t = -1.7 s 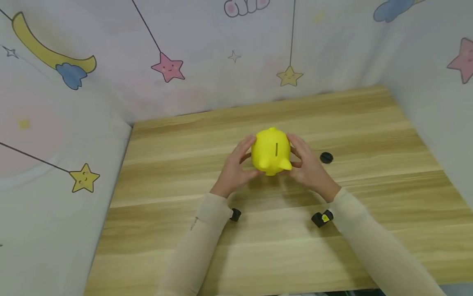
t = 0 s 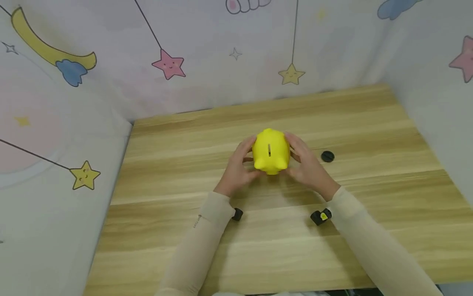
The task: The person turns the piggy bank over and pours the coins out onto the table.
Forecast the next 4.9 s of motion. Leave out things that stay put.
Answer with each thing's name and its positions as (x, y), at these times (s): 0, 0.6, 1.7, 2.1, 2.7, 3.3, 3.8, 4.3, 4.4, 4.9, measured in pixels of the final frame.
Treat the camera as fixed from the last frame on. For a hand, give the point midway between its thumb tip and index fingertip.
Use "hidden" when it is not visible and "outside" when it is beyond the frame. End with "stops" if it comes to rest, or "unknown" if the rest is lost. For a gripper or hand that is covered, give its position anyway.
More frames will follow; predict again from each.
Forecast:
yellow piggy bank: (271, 151) (271, 153) (272, 153) (273, 154) (271, 163) (267, 150) (267, 151) (267, 158) stops
left hand: (258, 154) (259, 154) (259, 156) (260, 154) (256, 153) (256, 152) (259, 154) (255, 145) stops

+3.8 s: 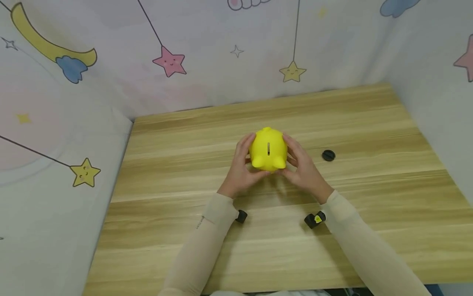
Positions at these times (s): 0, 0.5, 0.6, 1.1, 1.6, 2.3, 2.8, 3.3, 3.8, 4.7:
yellow piggy bank: (268, 150) (268, 156) (268, 156) (269, 154) (272, 153) (270, 157) (273, 154) (274, 151) (272, 158) (274, 163)
left hand: (259, 153) (256, 143) (255, 143) (256, 142) (262, 154) (257, 146) (261, 146) (262, 154) (260, 148) (259, 153)

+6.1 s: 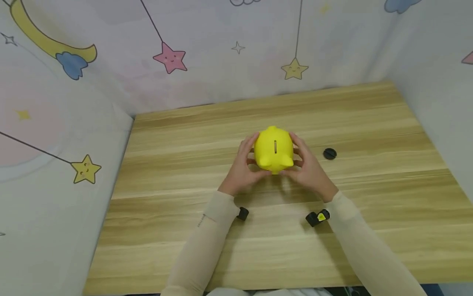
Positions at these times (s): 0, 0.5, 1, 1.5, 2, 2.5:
yellow piggy bank: (274, 150) (274, 165) (275, 149) (274, 150) (271, 157) (270, 154)

